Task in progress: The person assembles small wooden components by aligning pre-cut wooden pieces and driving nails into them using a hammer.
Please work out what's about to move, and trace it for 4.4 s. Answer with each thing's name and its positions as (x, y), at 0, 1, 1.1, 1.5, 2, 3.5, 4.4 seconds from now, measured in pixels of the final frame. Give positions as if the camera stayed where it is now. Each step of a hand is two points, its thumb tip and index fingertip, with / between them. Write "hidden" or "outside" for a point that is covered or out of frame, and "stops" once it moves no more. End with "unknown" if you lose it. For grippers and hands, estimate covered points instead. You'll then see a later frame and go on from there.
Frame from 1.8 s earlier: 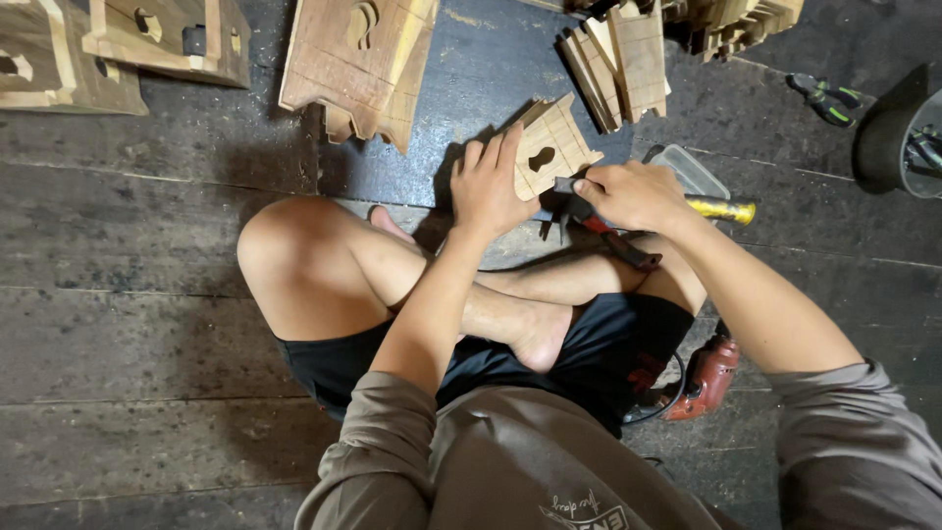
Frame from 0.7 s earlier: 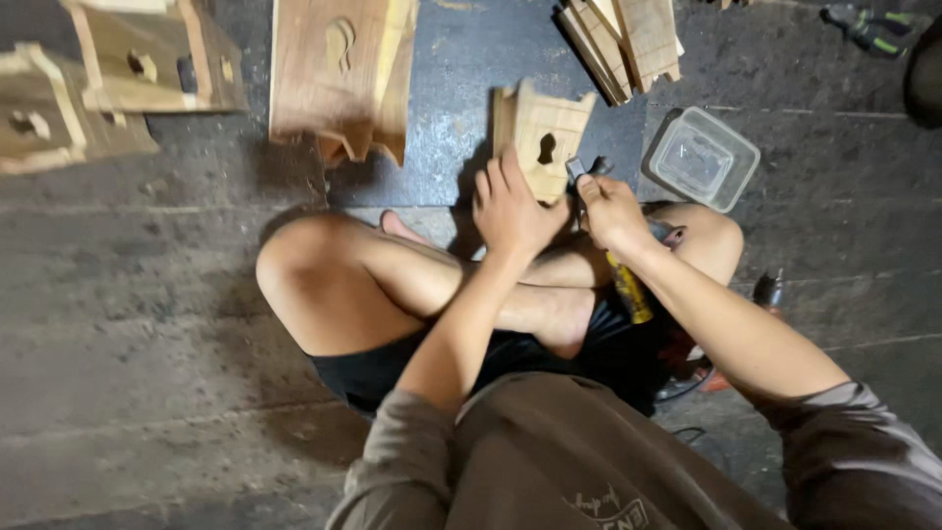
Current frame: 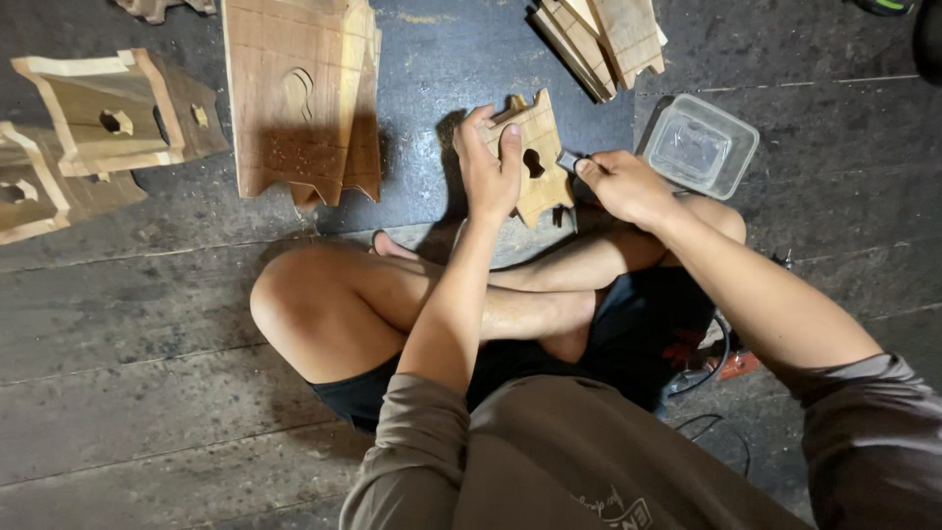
chisel with yellow and black handle: (606, 180) (634, 231) (615, 191) (619, 183) (685, 198) (703, 97) (657, 93)
right hand: (581, 161)/(585, 189) (583, 156)/(595, 192) (580, 154)/(599, 191) (580, 157)/(597, 188) (584, 152)/(608, 175) (585, 144)/(630, 153) (576, 148)/(610, 139)

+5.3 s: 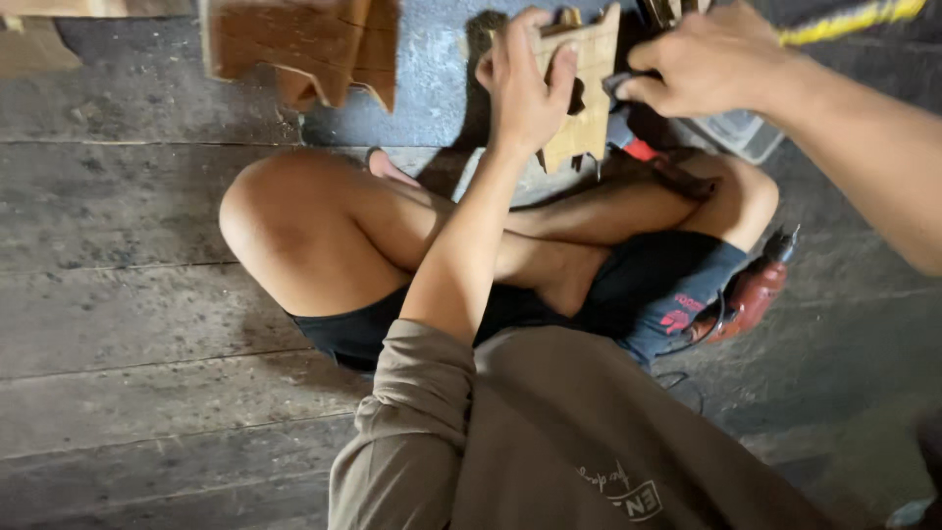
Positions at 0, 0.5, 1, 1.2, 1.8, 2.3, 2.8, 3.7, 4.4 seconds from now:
small wooden box with keyhole cutout: (574, 91) (571, 96) (566, 85) (567, 69) (561, 66) (561, 66) (556, 59) stops
chisel with yellow and black handle: (765, 41) (799, 94) (811, 57) (832, 90) stops
claw hammer with red and black handle: (645, 153) (645, 153) (645, 153) (645, 153) (668, 116) (676, 101) (643, 130) (679, 89) (648, 118)
left hand: (568, 50)/(546, 18) (579, 51)/(563, 10) (572, 153)/(564, 49) (546, 137)/(570, 31) (543, 120)/(539, 16) (538, 124)/(532, 22) (534, 125)/(531, 24) (540, 113)/(535, 12) (542, 114)/(536, 11)
right hand: (626, 90)/(658, 80) (717, 46)/(731, 62) (814, 36)/(822, 35) (630, 192)/(655, 145) (665, 123)/(666, 143) (688, 90)/(658, 105) (652, 124)/(642, 124) (688, 75)/(668, 105) (653, 106)/(625, 120)

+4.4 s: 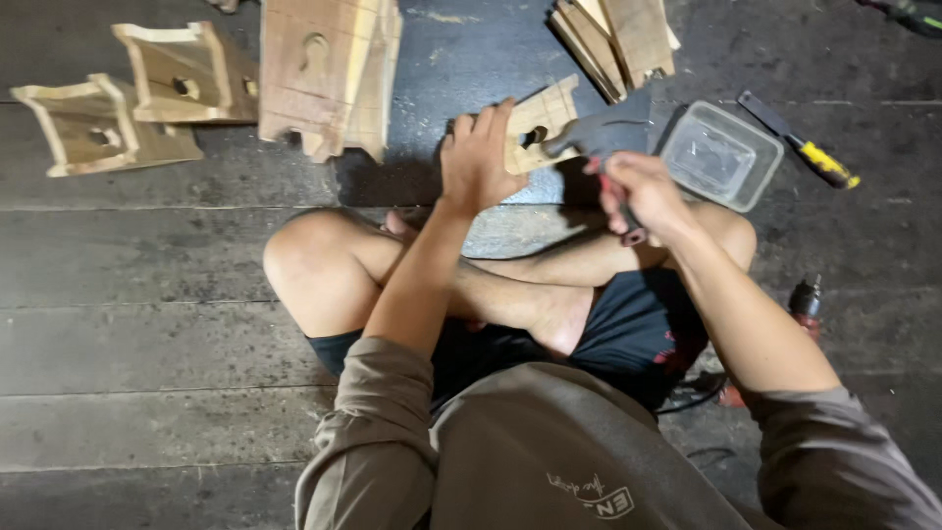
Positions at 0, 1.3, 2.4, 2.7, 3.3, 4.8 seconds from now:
small wooden box with keyhole cutout: (533, 131) (543, 134) (552, 119) stops
claw hammer with red and black handle: (609, 171) (597, 140) (576, 184) (579, 191) (604, 176) (615, 211)
left hand: (529, 177)/(510, 102) (534, 182)/(530, 92) (540, 159)/(519, 89) (542, 168)/(524, 93) (534, 154)/(518, 95) (540, 166)/(524, 90)
right hand: (608, 160)/(588, 173) (606, 127)/(582, 135) (587, 208)/(585, 175) (587, 213)/(586, 184) (611, 201)/(620, 159) (619, 226)/(626, 182)

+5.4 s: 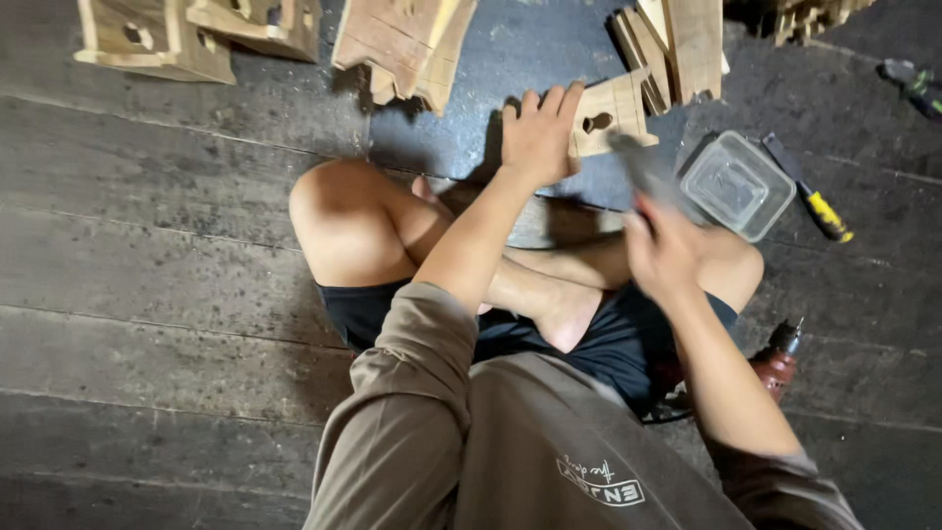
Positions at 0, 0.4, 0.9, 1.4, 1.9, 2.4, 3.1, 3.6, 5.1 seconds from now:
small wooden box with keyhole cutout: (599, 119) (599, 116) (583, 136) (568, 126) stops
claw hammer with red and black handle: (646, 199) (639, 198) (641, 200) (655, 204) (655, 204) (655, 204) (655, 204) (655, 204) (626, 195)
small metal nail: hidden hidden hidden hidden hidden (576, 162) (559, 170) (553, 159) (553, 159)
left hand: (570, 162)/(578, 83) (571, 149)/(577, 83) (551, 144)/(586, 88) (539, 162)/(526, 121) (544, 171)/(527, 129) (550, 180)/(540, 138) (551, 181)/(543, 140) (544, 175)/(542, 140) (558, 164)/(558, 159)
right hand: (628, 213)/(636, 195) (629, 206)/(635, 189) (638, 200)/(643, 197) (702, 172)/(702, 162) (711, 163)/(719, 145) (577, 157)/(580, 155) (563, 164)/(567, 168) (566, 163)/(567, 170) (612, 218)/(622, 192)

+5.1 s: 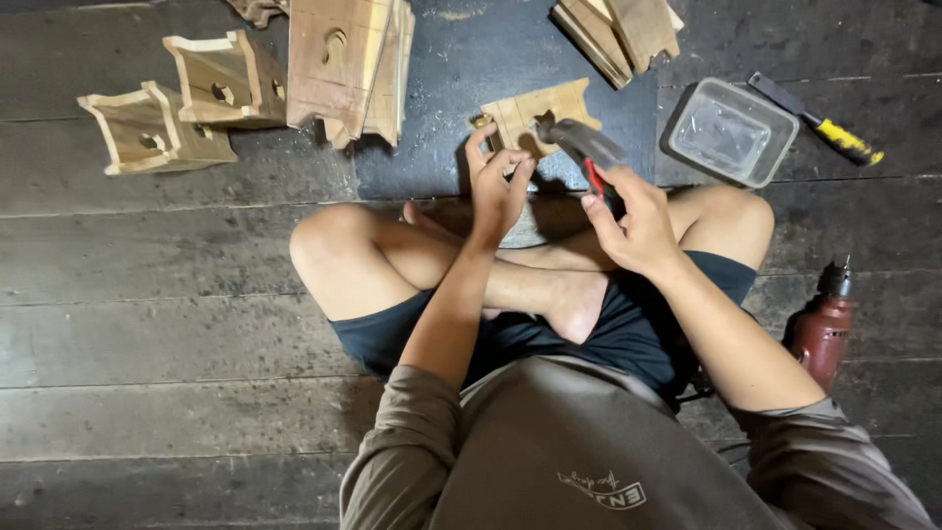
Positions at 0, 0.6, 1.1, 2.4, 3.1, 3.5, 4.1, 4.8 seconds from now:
claw hammer with red and black handle: (595, 174) (635, 157) (615, 170) (610, 188) (623, 197) (577, 230) stops
left hand: (531, 160)/(528, 155) (528, 171)/(501, 167) (532, 169)/(505, 168) (528, 168)/(505, 168) (523, 166)/(504, 134) (506, 141)/(495, 109) (519, 170)/(495, 120) (526, 159)/(493, 117)
right hand: (588, 200)/(591, 172) (623, 200)/(642, 146) (604, 194)/(623, 154) (600, 214)/(614, 184) (615, 218)/(620, 185) (648, 169)/(646, 167) (680, 136)/(682, 123) (725, 96)/(728, 99)

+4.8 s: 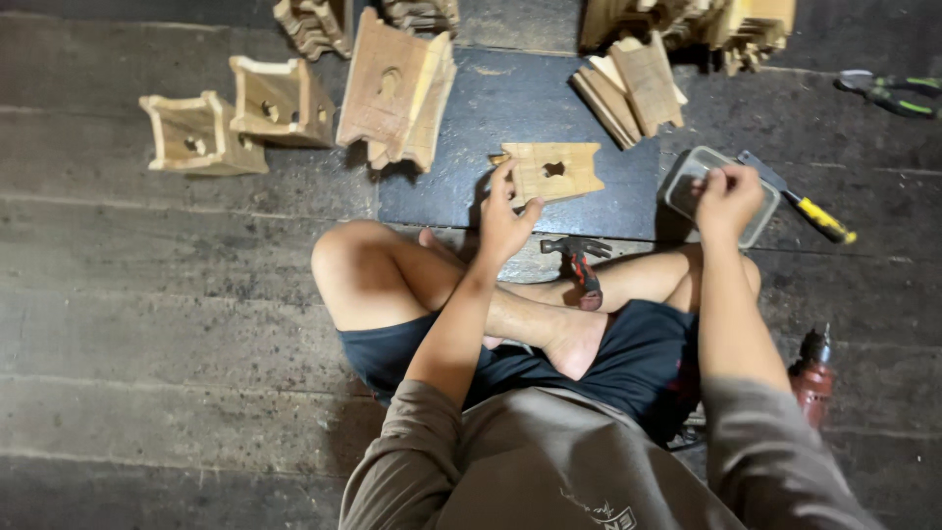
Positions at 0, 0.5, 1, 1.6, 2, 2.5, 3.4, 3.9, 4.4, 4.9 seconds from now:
claw hammer with red and black handle: (583, 269) (583, 269) (583, 269) (583, 269) (583, 269) (583, 269) (597, 266) (609, 257) (630, 219) (619, 208)
left hand: (541, 201)/(516, 160) (542, 203)/(517, 162) (543, 203)/(519, 161) (544, 203)/(519, 162) (544, 203)/(519, 163) (545, 203)/(519, 161) (564, 206)/(551, 177) (564, 200)/(560, 180) (562, 198)/(558, 195) (564, 197)/(558, 197)
right hand: (721, 169)/(723, 172) (576, 200)/(568, 189) (586, 176)/(574, 175) (570, 190)/(569, 189) (572, 191)/(570, 194) (564, 193)/(564, 197) (599, 264)/(605, 237) (611, 287)/(610, 251) (615, 240)/(623, 210) (607, 223)/(610, 200)

